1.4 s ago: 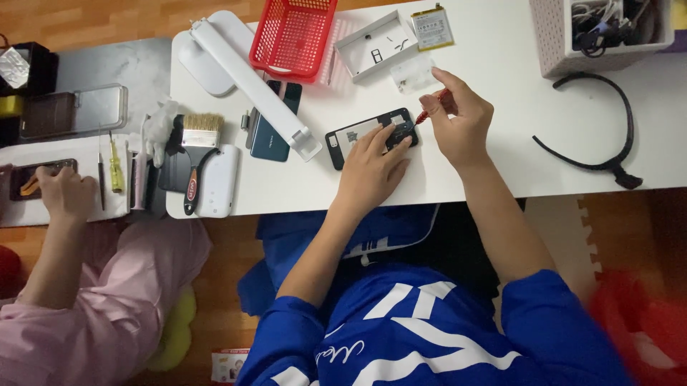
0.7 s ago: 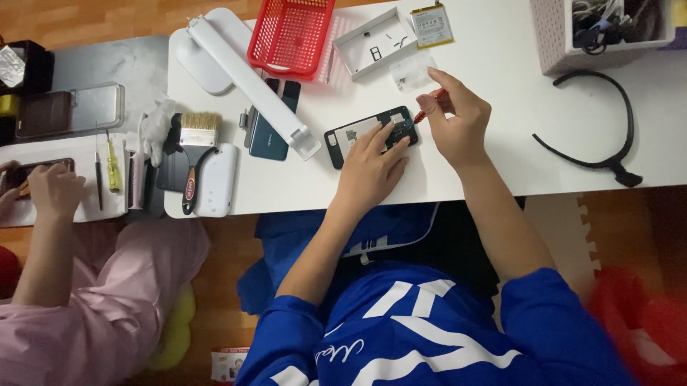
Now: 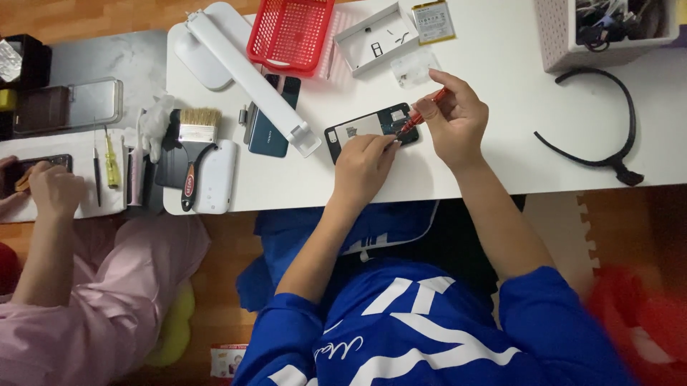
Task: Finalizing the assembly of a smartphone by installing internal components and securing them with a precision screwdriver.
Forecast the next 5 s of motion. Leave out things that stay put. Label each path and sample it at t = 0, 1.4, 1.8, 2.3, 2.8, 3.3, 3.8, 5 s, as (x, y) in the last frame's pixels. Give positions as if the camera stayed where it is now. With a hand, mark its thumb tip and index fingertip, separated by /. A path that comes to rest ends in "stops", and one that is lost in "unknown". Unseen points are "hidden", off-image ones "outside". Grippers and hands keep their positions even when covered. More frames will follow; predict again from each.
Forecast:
left hand: (394, 146)/(392, 140) (392, 145)/(389, 143) (395, 149)/(388, 136) (410, 159)/(407, 134) stops
right hand: (416, 102)/(431, 75) (415, 105)/(430, 79) (420, 100)/(435, 75) (418, 92)/(432, 70) (416, 95)/(428, 74) (416, 96)/(419, 75) (416, 100)/(410, 67) (417, 100)/(414, 66)

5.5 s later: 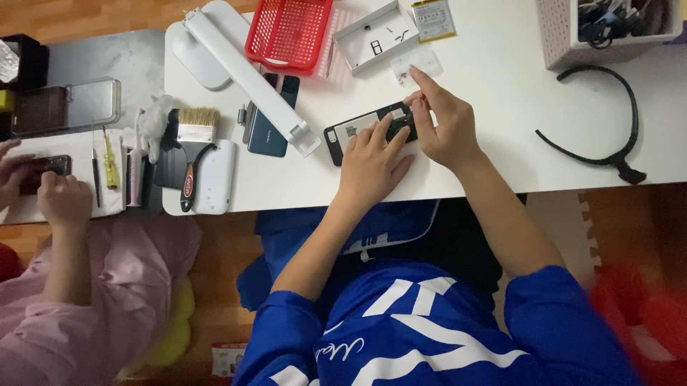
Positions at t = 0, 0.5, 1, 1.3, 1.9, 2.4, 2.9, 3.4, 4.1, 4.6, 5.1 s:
red precision screwdriver: (415, 106) (414, 105) (419, 103) (417, 102) (416, 100) (439, 98) (447, 95) (443, 64) (418, 60) (422, 56) (438, 91)
opened black smartphone: (371, 133) (371, 132) (371, 133) (371, 132) (370, 133) (371, 134) (371, 135) (378, 131) (384, 122) stops
left hand: (411, 155)/(405, 126) (409, 154)/(405, 125) (409, 155)/(405, 124) (410, 154)/(405, 125) (409, 155)/(404, 126) (411, 155)/(405, 125) (405, 155)/(397, 131) (393, 153)/(386, 121) (386, 142)/(376, 114) stops
right hand: (417, 101)/(415, 69) (419, 97)/(410, 67) (405, 101)/(410, 74) (404, 103)/(406, 75) (410, 103)/(414, 72) (432, 92)/(449, 55) (444, 85)/(464, 51) (438, 59)/(452, 27) (410, 52)/(424, 24) (417, 49)/(434, 18) (435, 85)/(455, 54)

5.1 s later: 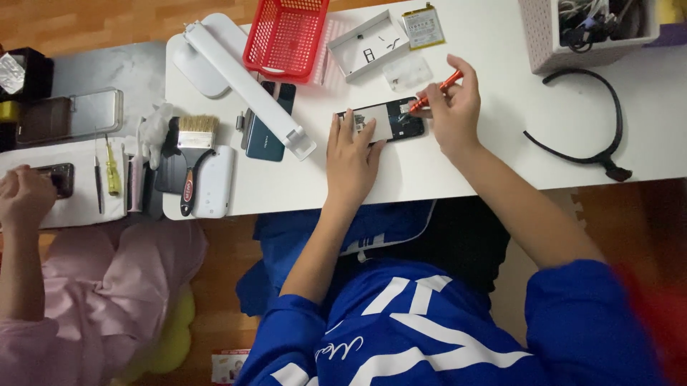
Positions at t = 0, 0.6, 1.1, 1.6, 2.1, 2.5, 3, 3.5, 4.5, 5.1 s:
red precision screwdriver: (434, 94) (438, 101) (439, 103) (438, 102) (432, 79) stops
right hand: (430, 89)/(449, 58) (436, 94)/(453, 66) (436, 94)/(452, 69) (435, 94)/(451, 68) (431, 69)/(447, 48) stops

